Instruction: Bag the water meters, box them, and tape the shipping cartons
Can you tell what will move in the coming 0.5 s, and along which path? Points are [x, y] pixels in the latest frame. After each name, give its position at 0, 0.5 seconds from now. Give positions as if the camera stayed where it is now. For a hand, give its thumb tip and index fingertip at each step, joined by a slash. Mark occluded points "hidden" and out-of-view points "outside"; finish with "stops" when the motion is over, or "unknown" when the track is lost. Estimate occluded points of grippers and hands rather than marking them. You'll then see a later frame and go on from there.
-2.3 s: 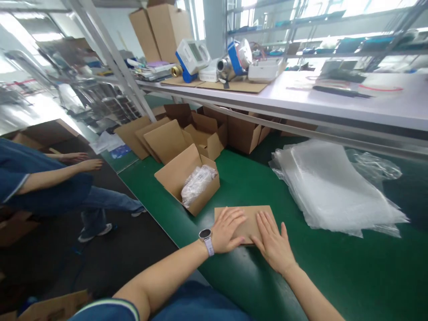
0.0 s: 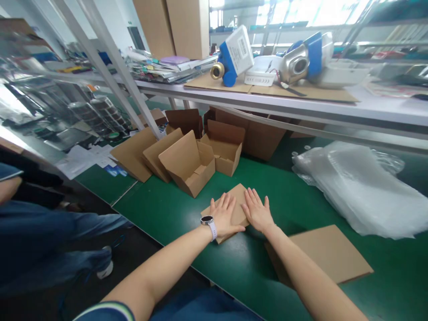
right hand: [243, 203]/[243, 189] [257, 209]/[251, 200]

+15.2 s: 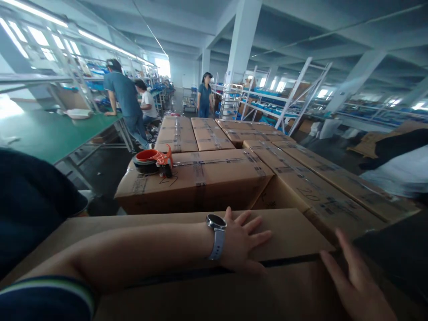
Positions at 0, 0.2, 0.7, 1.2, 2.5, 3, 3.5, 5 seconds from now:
large cardboard shipping carton: [201, 266] [177, 284] [180, 249] [176, 238] [109, 274] stops
orange tape dispenser: [154, 162] [154, 162] [154, 162] [151, 157] [159, 158] [128, 216] [79, 255] [142, 242]
left hand: [270, 271]/[273, 228] [263, 289]/[265, 241] [180, 217]/[196, 189] [178, 167]/[165, 141] [119, 163]/[126, 170] unknown
right hand: [311, 245]/[316, 223] [299, 238]/[298, 222] [292, 226]/[295, 211] [239, 218]/[238, 220] [147, 168]/[153, 160] [97, 211]/[122, 218] outside/[45, 266] [102, 248]/[127, 246]

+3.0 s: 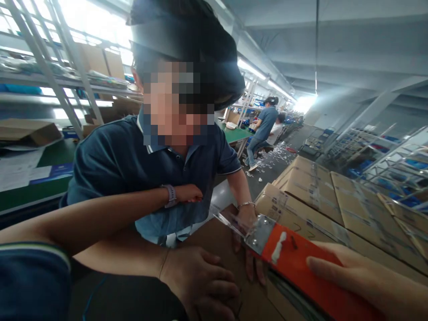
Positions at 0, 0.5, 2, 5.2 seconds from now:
orange tape dispenser: [291, 263] [242, 251] [292, 306] hidden
right hand: [306, 257]/[288, 261] [228, 219]/[234, 244] [295, 295]/[291, 304] unknown

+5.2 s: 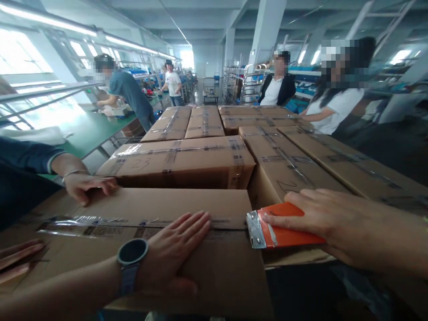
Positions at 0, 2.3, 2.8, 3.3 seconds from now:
orange tape dispenser: [284, 227] [273, 295] outside outside
right hand: [313, 225]/[264, 218] [284, 303]/[269, 289] unknown

